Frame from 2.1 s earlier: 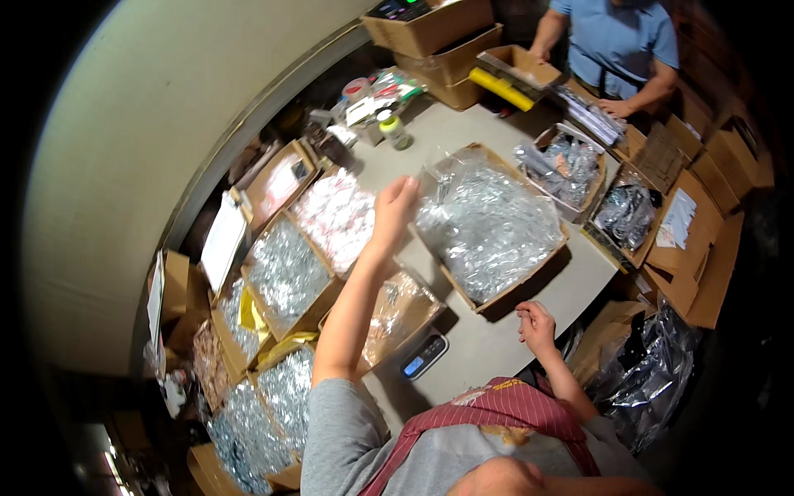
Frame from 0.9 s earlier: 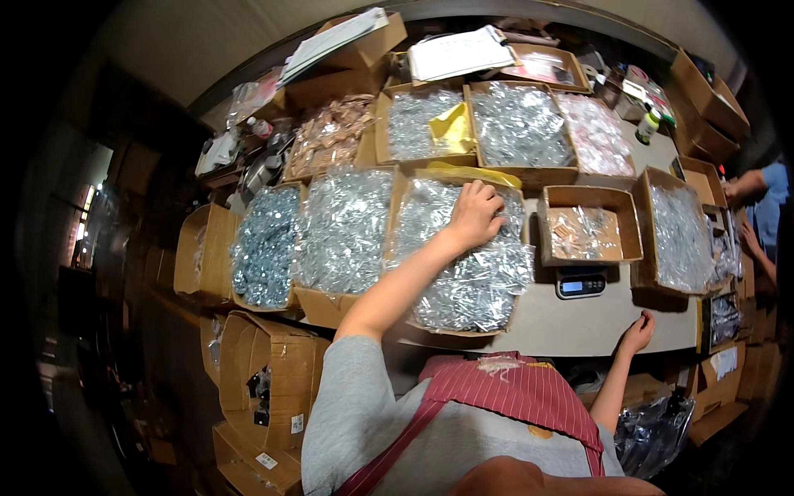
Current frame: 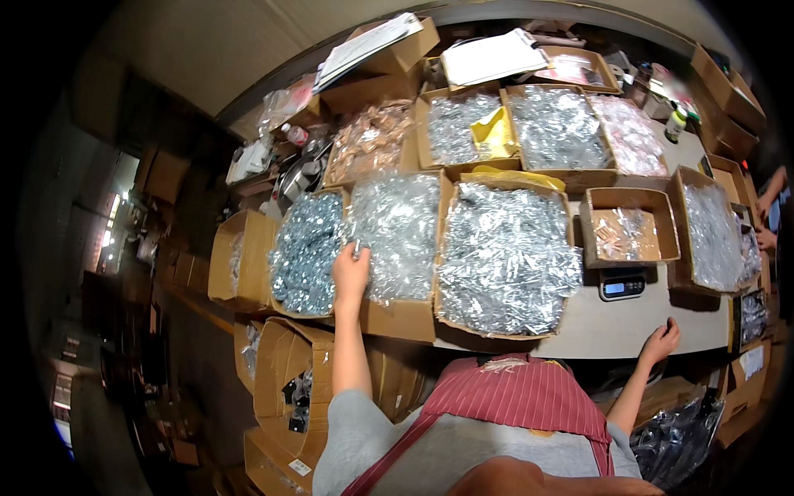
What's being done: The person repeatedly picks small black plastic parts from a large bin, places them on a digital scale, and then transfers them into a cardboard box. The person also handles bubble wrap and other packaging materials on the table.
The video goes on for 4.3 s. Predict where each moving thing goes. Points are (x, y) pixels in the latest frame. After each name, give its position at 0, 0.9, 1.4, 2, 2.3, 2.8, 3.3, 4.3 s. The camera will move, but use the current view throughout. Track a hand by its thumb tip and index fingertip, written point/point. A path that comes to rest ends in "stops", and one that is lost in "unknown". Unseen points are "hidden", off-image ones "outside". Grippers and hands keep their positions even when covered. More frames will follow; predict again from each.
small clear packet of silver screws: (357, 249) (629, 232) hidden hidden hidden hidden hidden hidden
small packet of bluish metal parts: hidden hidden (277, 270) (260, 265) (250, 261) (235, 256) (401, 221) (627, 223)
clear zip bag of metal bolts: hidden hidden hidden hidden (252, 264) (242, 230) (445, 195) (642, 232)
left hand: (367, 250)/(361, 257) (483, 219)/(484, 205) (291, 287)/(282, 270) (249, 263)/(242, 268) (253, 268)/(248, 265) (231, 231)/(236, 229) (423, 176)/(433, 178) (490, 222)/(501, 220)
right hand: (665, 327)/(672, 318) (660, 329)/(666, 318) (659, 332)/(665, 330) (613, 327)/(627, 323) (616, 333)/(628, 327) (603, 330)/(612, 320) (623, 325)/(627, 317) (620, 326)/(625, 315)

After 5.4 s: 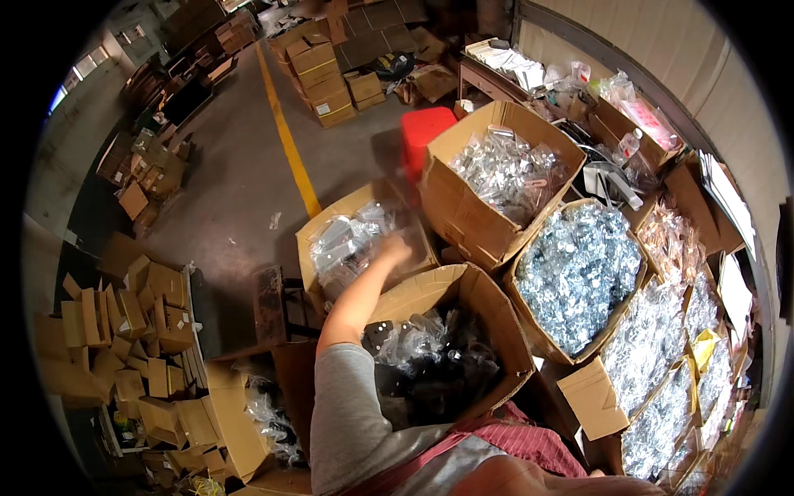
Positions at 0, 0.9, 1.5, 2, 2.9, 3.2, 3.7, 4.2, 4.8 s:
clear bag with flat silver parts: (378, 238) (574, 316) (689, 455) (698, 460) hidden hidden hidden hidden hidden
left hand: (406, 249)/(394, 238) (505, 264)/(522, 237) (606, 399)/(610, 387) (518, 378)/(521, 365) (418, 330)/(419, 311) (425, 336)/(431, 311) (455, 339)/(455, 334) (467, 369)/(465, 365) (454, 381)/(462, 371)
right hand: (597, 447)/(598, 447) (587, 416)/(585, 406) (668, 445)/(665, 437) (621, 443)/(618, 434) (551, 364)/(553, 356) (551, 366)/(555, 358) (552, 370)/(554, 365) (550, 366)/(553, 360) (553, 365)/(555, 358)

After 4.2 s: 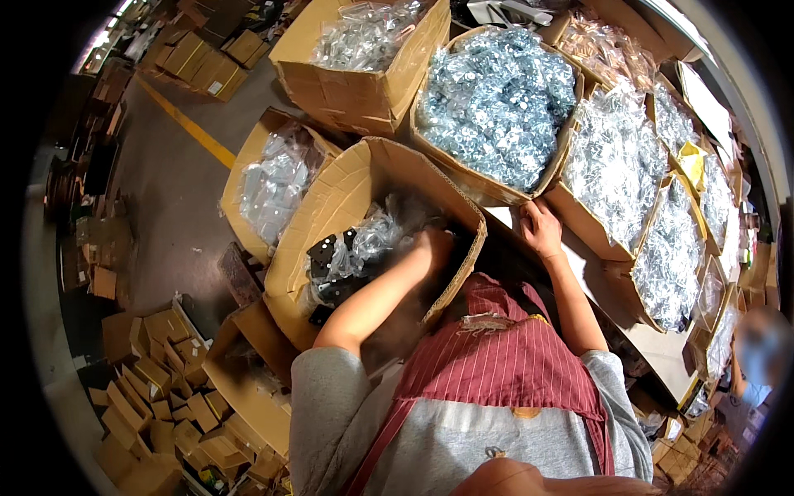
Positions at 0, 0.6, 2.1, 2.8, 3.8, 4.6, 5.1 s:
black metal bracket in plastic wrap: hidden hidden (374, 234) (335, 289) (349, 286) (382, 316) (384, 300)
long black bar in plastic wrap: hidden hidden hidden (400, 222) (375, 235) (418, 286) (432, 282)
left hand: (443, 251)/(440, 247) (425, 266)/(433, 253) (376, 252)/(384, 246) (331, 284)/(325, 279) (331, 282)/(323, 274) (359, 304)/(364, 296) (353, 295)/(348, 286)
right hand: (524, 220)/(525, 211) (527, 218)/(527, 209) (496, 214)/(485, 212) (400, 223)/(396, 213) (378, 197)/(364, 206) (450, 275)/(407, 278) (441, 278)/(423, 276)

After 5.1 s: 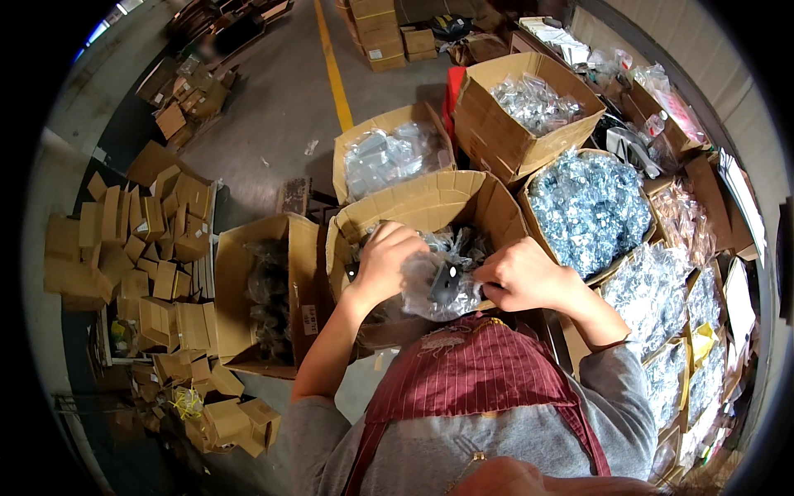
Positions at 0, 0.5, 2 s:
black metal bracket in plastic wrap: (434, 283) (351, 224) (381, 240)
long black bar in plastic wrap: (484, 288) (494, 266) (465, 246)
left hand: (414, 264)/(418, 253) (385, 248)/(376, 233) (421, 255)/(419, 236)
right hand: (493, 288)/(480, 280) (501, 247)/(500, 248) (468, 225)/(466, 226)

